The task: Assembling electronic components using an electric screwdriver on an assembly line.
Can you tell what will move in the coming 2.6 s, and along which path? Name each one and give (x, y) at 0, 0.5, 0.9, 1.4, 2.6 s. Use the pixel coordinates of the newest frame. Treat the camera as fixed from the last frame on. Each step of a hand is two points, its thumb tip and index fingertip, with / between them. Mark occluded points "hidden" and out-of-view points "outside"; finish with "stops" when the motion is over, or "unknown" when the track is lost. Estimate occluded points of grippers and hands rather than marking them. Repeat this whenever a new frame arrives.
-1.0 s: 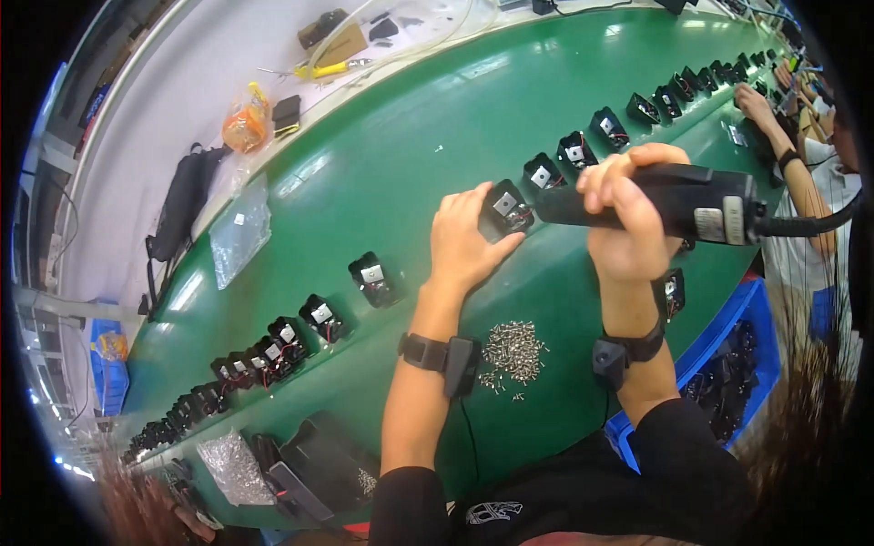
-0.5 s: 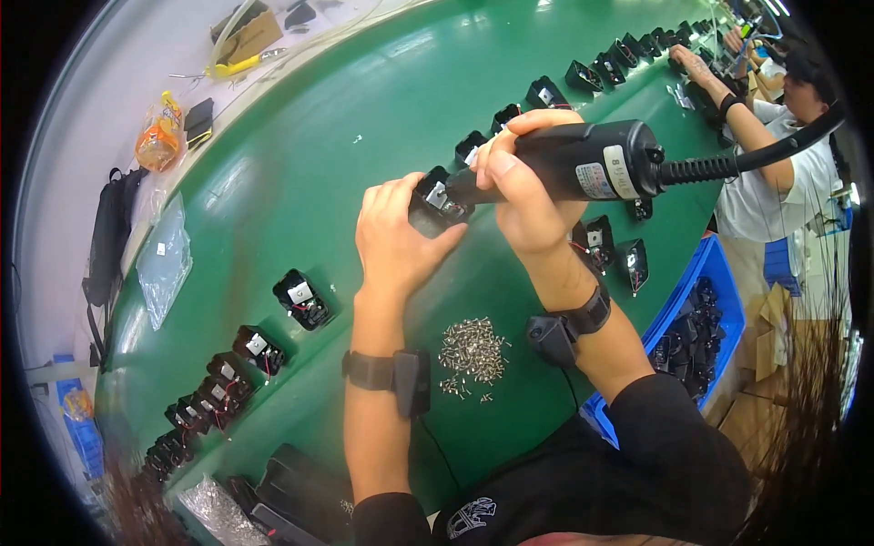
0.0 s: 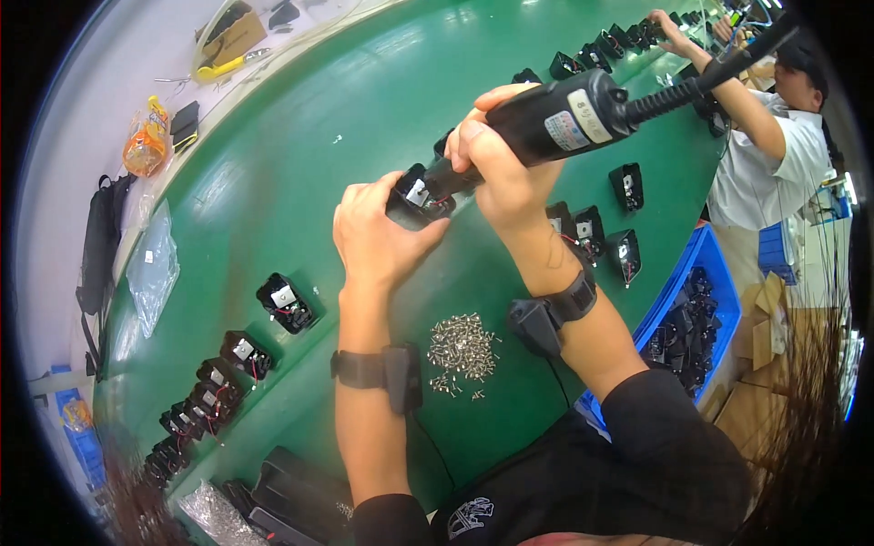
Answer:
black electric screwdriver: (535, 128) (511, 139) (550, 241) (571, 264) (578, 274)
black plastic housing with wired component: (418, 198) (414, 197) (354, 246) (292, 294) (277, 308)
left hand: (435, 219)/(404, 179) (435, 216)/(402, 179) (366, 261)/(335, 216) (309, 307)/(261, 253) (271, 366)/(196, 319)
right hand: (472, 129)/(483, 102) (440, 144)/(457, 136) (478, 262)/(492, 221) (504, 291)/(522, 251) (501, 305)/(522, 267)

